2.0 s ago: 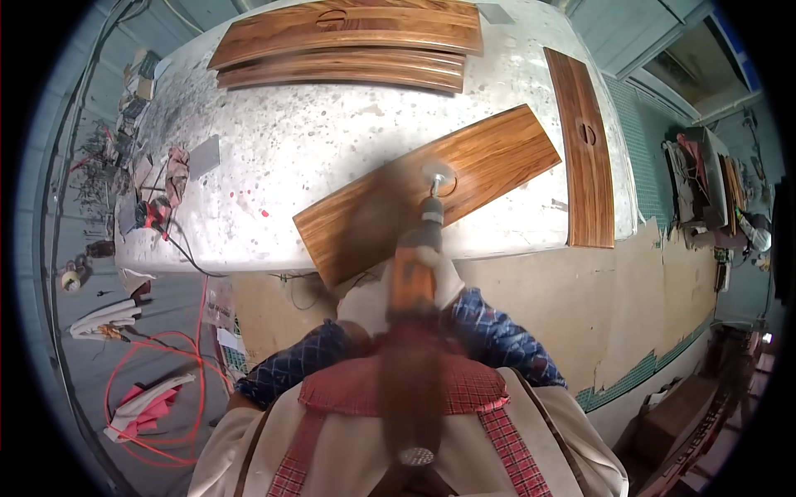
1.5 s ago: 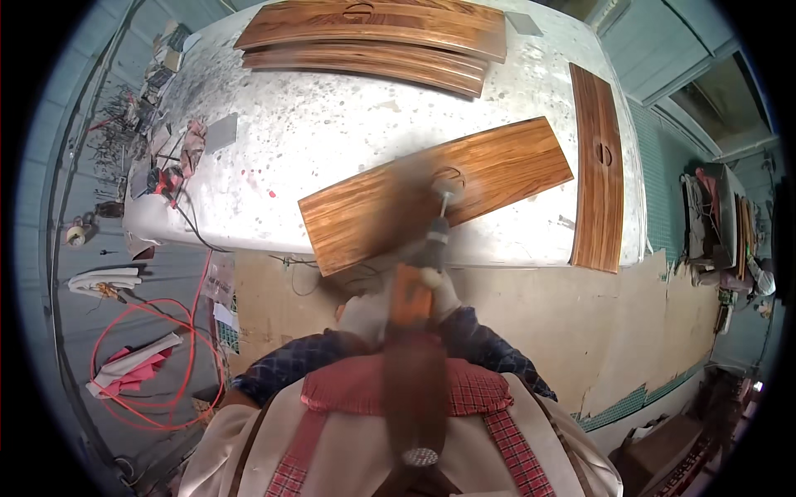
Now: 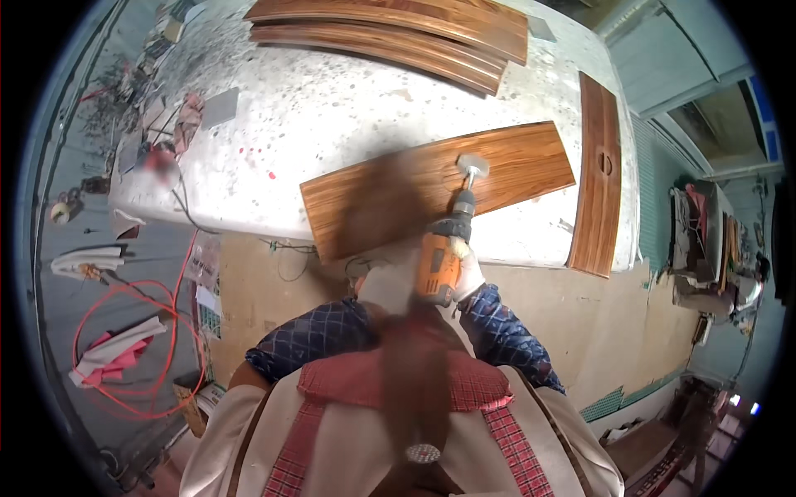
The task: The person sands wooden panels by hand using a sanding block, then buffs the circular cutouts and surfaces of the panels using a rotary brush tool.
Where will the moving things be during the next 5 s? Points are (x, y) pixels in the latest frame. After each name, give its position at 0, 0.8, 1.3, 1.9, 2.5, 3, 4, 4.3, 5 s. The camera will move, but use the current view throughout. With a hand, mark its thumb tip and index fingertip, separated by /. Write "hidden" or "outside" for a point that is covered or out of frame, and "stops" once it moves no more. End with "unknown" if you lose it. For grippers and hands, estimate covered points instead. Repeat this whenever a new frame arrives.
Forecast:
orange power drill with rotary brush: (449, 234) (414, 236) (300, 238) (263, 269) (305, 268) (339, 276) (318, 245) (273, 231) (255, 211)
wooden panel with circular cutout: (440, 181) (440, 181) (440, 181) (454, 187) (511, 217) (586, 186) (598, 176) stops
wooden panel with circular cutout: (392, 6) (392, 6) (392, 6) (392, 6) (392, 6) (392, 6) (392, 6) (398, 8) (389, 158)
left hand: (405, 296)/(411, 253) (361, 296)/(371, 246) (285, 252)/(314, 238) (251, 287)/(279, 260) (292, 286)/(322, 259) (329, 306)/(354, 268) (315, 264)/(336, 236) (267, 256)/(285, 225) (249, 231)/(266, 211)
right hand: (453, 242)/(436, 234) (405, 247)/(393, 241) (333, 248)/(338, 225) (364, 248)/(371, 238) (464, 303)/(476, 285) (580, 249)/(593, 246) (454, 130)/(473, 86) (394, 43)/(394, 4) (358, 215)/(373, 171)

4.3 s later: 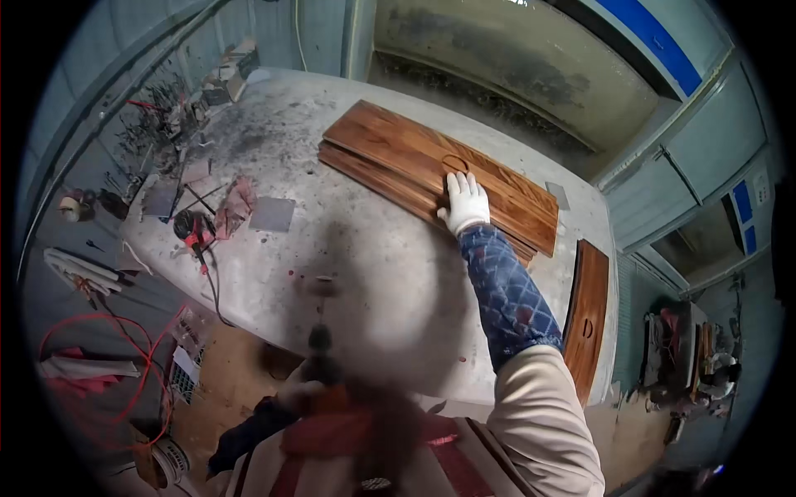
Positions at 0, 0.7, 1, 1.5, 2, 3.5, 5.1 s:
orange power drill with rotary brush: (323, 368) (311, 349) (403, 374) (392, 379) (396, 352) (381, 360) (255, 382)
wooden panel with circular cutout: (448, 168) (413, 308) (405, 301) stops
left hand: (319, 390)/(332, 363) (307, 368)/(320, 350) (388, 394)/(394, 369) (371, 419)/(367, 385) (366, 404)/(368, 363) (349, 404)/(351, 368) (253, 405)/(273, 390)
right hand: (444, 211)/(453, 174) (393, 362)/(411, 328) (385, 386)/(388, 365) (397, 379)/(388, 373) (400, 355)/(395, 346) (378, 362)/(379, 352) (299, 271)/(324, 235)

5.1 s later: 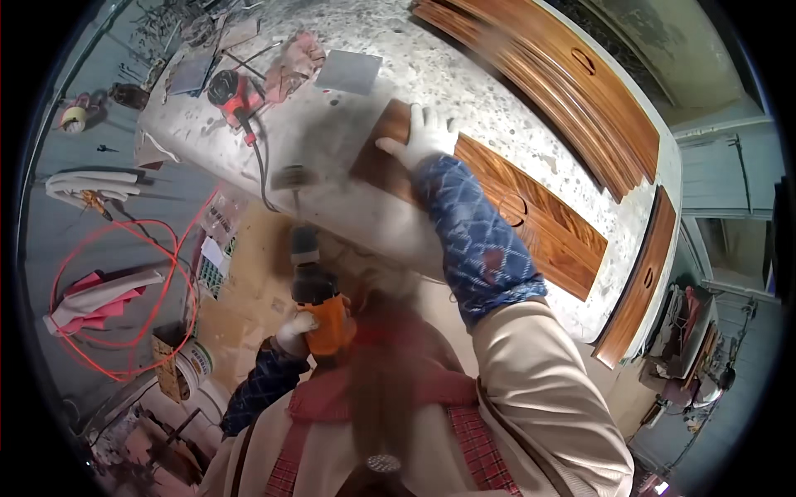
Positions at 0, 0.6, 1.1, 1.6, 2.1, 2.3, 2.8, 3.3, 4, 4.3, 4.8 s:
orange power drill with rotary brush: (316, 288) (432, 269) (484, 299) (475, 293) (505, 307) (502, 295) (475, 316) (494, 329) (492, 307) (476, 319) (464, 317)
wooden panel with circular cutout: (495, 199) (535, 268) stops
left hand: (313, 321)/(337, 296) (427, 301)/(427, 252) (405, 312)/(440, 280) (396, 296)/(438, 273) (433, 317)/(468, 294) (436, 305)/(470, 283) (399, 332)/(440, 303) (421, 343)/(454, 319) (427, 338)/(453, 306) (413, 350)/(437, 318) (417, 363)/(447, 320)
right hand: (382, 145)/(418, 106) (441, 294)/(447, 260) (473, 314)/(458, 295) (466, 303)/(462, 285) (496, 317)/(488, 301) (495, 303)/(488, 287) (461, 326)/(453, 310) (484, 344)/(478, 325) (482, 324)/(473, 314) (448, 343)/(452, 325) (445, 335)/(448, 313)

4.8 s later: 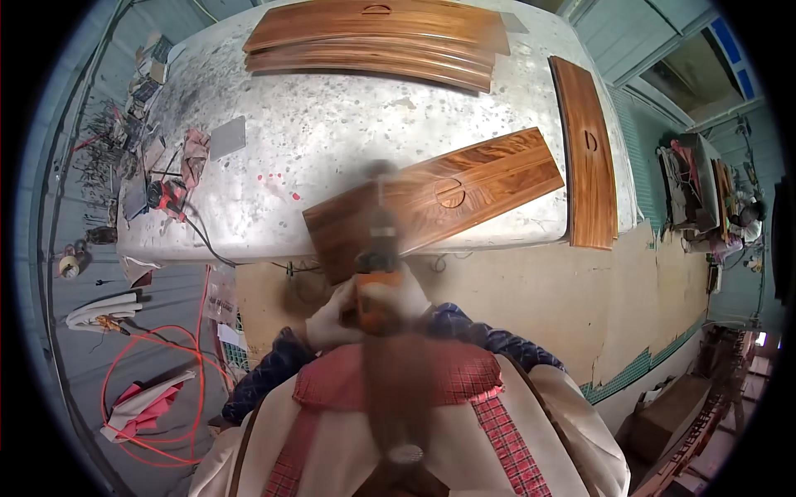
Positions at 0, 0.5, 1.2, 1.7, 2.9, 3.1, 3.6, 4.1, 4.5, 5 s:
orange power drill with rotary brush: (379, 265) (287, 269) (310, 243) (369, 214) (297, 286) (293, 282) (334, 199) (390, 208) (392, 204) (398, 220)
wooden panel with circular cutout: (438, 195) (436, 196) (528, 159) (580, 155) hidden hidden (581, 141) stops
wooden panel with circular cutout: (376, 19) (376, 19) (376, 19) (376, 19) (319, 87) (362, 150) (399, 163) stops
left hand: (360, 324)/(363, 273) (280, 289)/(300, 247) (305, 270)/(318, 225) (372, 237)/(370, 195) (313, 282)/(301, 262) (310, 283)/(300, 266) (327, 217)/(321, 198) (362, 262)/(364, 230) (359, 258)/(363, 220) (349, 280)/(358, 236)
right hand: (369, 287)/(367, 269) (397, 239)/(396, 246) (535, 201)/(541, 191) (610, 183)/(620, 187) (396, 123)/(382, 82) (406, 164)/(387, 132) (326, 223)/(321, 193) (390, 226)/(388, 217) (387, 213)/(381, 207) (385, 230)/(380, 225)

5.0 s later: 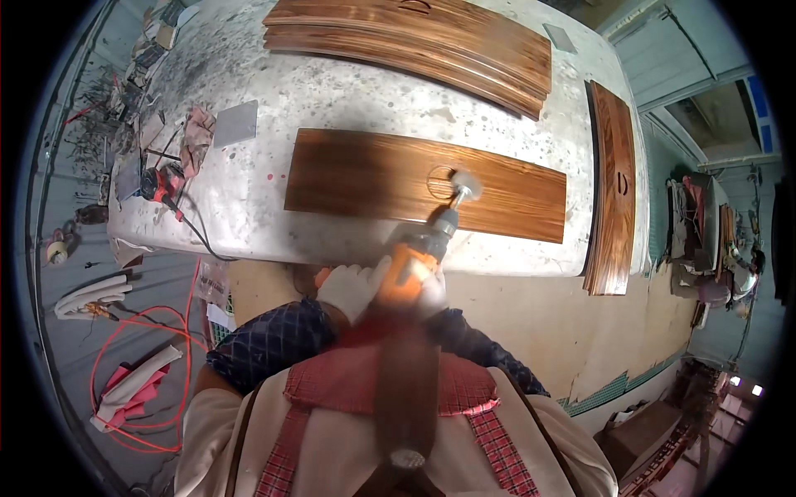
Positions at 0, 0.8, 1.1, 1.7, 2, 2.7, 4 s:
orange power drill with rotary brush: (423, 245) (405, 257) (393, 222) (417, 236) (416, 247) (413, 261) (389, 262)
left hand: (362, 300)/(377, 255) (358, 315)/(363, 272) (331, 276)/(347, 229) (371, 291)/(379, 254) (369, 294)/(380, 260) (393, 323)/(394, 268) (385, 301)/(363, 246)
right hand: (408, 258)/(404, 249) (391, 276)/(386, 269) (378, 235)/(375, 226) (405, 255)/(406, 242) (408, 264)/(407, 248) (397, 288)/(402, 257) (388, 286)/(388, 253)

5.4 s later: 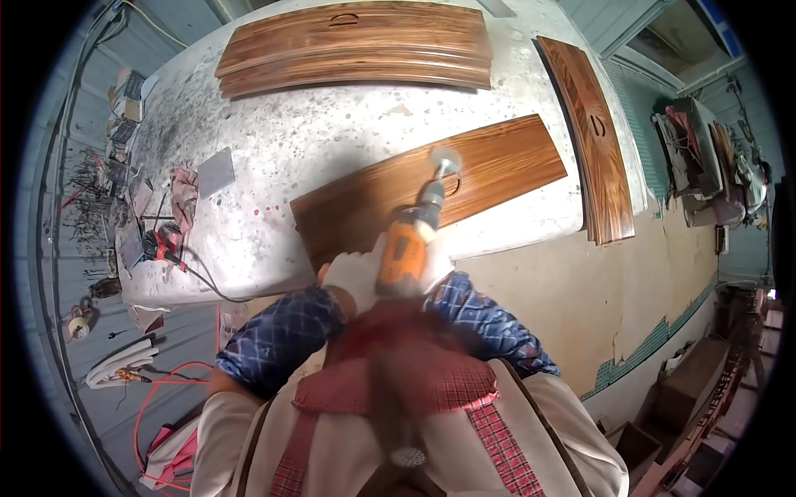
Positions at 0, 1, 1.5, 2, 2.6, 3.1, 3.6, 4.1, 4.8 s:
orange power drill with rotary brush: (415, 221) (406, 257) (435, 228) (417, 261) (300, 287) (284, 314) (278, 314) (295, 299) (367, 255)
wooden panel with circular cutout: (433, 185) (433, 185) (433, 185) (433, 185) (431, 185) (431, 188) (453, 216) (463, 208) (577, 137)
left hand: (378, 291)/(381, 236) (378, 323)/(376, 273) (407, 290)/(399, 245) (389, 328)/(387, 282) (296, 316)/(321, 286) (288, 340)/(300, 299) (281, 344)/(294, 298) (294, 330)/(316, 288) (378, 294)/(382, 238)
right hand: (420, 225)/(400, 226) (411, 263)/(401, 251) (436, 226)/(422, 228) (421, 272)/(412, 269) (368, 266)/(352, 274) (337, 261)/(343, 247) (372, 265)/(376, 238) (450, 245)/(461, 234) (608, 160)/(608, 150)

